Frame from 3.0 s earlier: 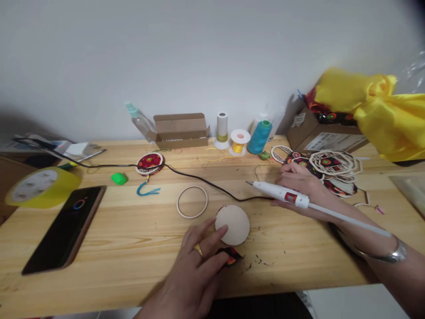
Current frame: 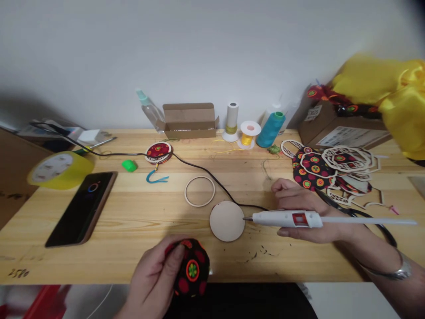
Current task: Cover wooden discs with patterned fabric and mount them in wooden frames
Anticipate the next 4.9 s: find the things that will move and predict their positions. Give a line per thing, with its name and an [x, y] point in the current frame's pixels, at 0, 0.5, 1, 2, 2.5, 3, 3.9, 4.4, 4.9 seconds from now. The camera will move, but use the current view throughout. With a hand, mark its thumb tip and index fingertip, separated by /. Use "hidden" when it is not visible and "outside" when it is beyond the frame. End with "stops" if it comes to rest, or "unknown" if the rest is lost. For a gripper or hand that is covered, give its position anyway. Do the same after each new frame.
white hot glue gun: [294, 219] [286, 243] [284, 246] [289, 242] [295, 233] [269, 242] [257, 249] [258, 250] [280, 241]
black patterned fabric piece: [191, 269] [216, 274] stops
left hand: [179, 249]/[193, 245] [204, 259]/[212, 263] [210, 258]/[215, 262] [207, 255]/[215, 262] [201, 261]/[211, 264] stops
right hand: [278, 235]/[296, 227] [272, 258]/[285, 244] [271, 262]/[282, 248] [275, 255]/[291, 243] [277, 247]/[282, 234] [254, 258]/[264, 240] [247, 261]/[257, 246] [246, 262]/[259, 246] [257, 255]/[262, 240]

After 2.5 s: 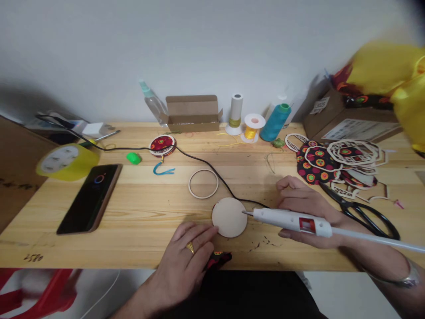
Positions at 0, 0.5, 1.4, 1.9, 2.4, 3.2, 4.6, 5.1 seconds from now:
white hot glue gun: [299, 222] [273, 231] [260, 238] [262, 239] [284, 230] [279, 202] [284, 198] [284, 198]
black patterned fabric piece: [219, 260] [219, 260] [219, 260] [219, 260] [219, 260] [219, 260] [230, 225] [236, 238]
left hand: [206, 248]/[215, 251] [206, 249]/[217, 249] [206, 250]/[215, 248] [207, 250]/[215, 249] [206, 249]/[215, 249] [204, 248]/[215, 249] [215, 223]/[218, 223] [220, 234]/[224, 245]
right hand: [280, 236]/[286, 224] [258, 246]/[267, 230] [250, 249]/[260, 236] [250, 250]/[262, 235] [261, 243]/[265, 229] [276, 187]/[270, 192] [249, 222]/[249, 233] [253, 230]/[257, 245]

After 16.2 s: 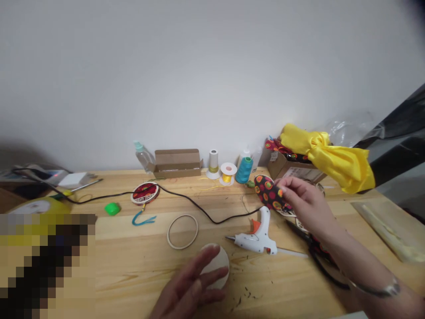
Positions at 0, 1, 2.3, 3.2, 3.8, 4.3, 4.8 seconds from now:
black patterned fabric piece: [270, 192] [215, 257] [220, 258] [303, 229] stops
red patterned fabric piece: hidden hidden hidden hidden [291, 187] [269, 215] [207, 270]
black patterned fabric piece: hidden [278, 197] [278, 197] [278, 197] [275, 193] [251, 203] [202, 245]
left hand: [201, 278]/[212, 251] [176, 248]/[215, 241] [211, 282]/[214, 241] [213, 276]/[216, 261] [212, 275]/[216, 264] [205, 267]/[216, 247] [196, 259]/[208, 247]
right hand: [276, 186]/[276, 190] [244, 248]/[237, 246] [235, 251]/[234, 257] [318, 206]/[318, 210] [282, 199]/[282, 204] [282, 207]/[281, 220] [223, 251]/[222, 236]

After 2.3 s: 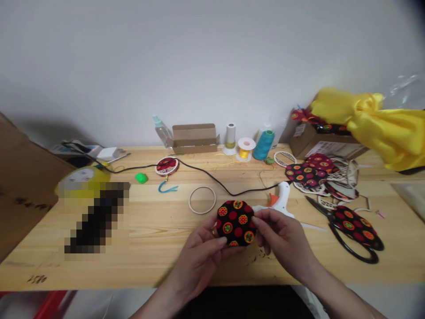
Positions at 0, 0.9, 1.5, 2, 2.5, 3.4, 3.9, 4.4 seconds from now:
black patterned fabric piece: [236, 223] [326, 204] stops
red patterned fabric piece: hidden hidden [316, 162] [290, 186] [225, 231] [230, 225] [269, 189] [320, 197]
black patterned fabric piece: [299, 173] [299, 173] [296, 168] [272, 173] [220, 210] [217, 223] [223, 223] [225, 222]
left hand: [229, 240]/[232, 208] [231, 235]/[233, 224] [230, 234]/[233, 226] [224, 227]/[233, 212] [215, 221]/[226, 212] [211, 216]/[223, 209] stops
right hand: [251, 217]/[250, 223] [347, 183]/[346, 187] [303, 174]/[302, 180] [307, 177]/[304, 191] [240, 217]/[238, 205] [240, 215]/[240, 218] [281, 186]/[282, 185] [309, 186]/[306, 182]

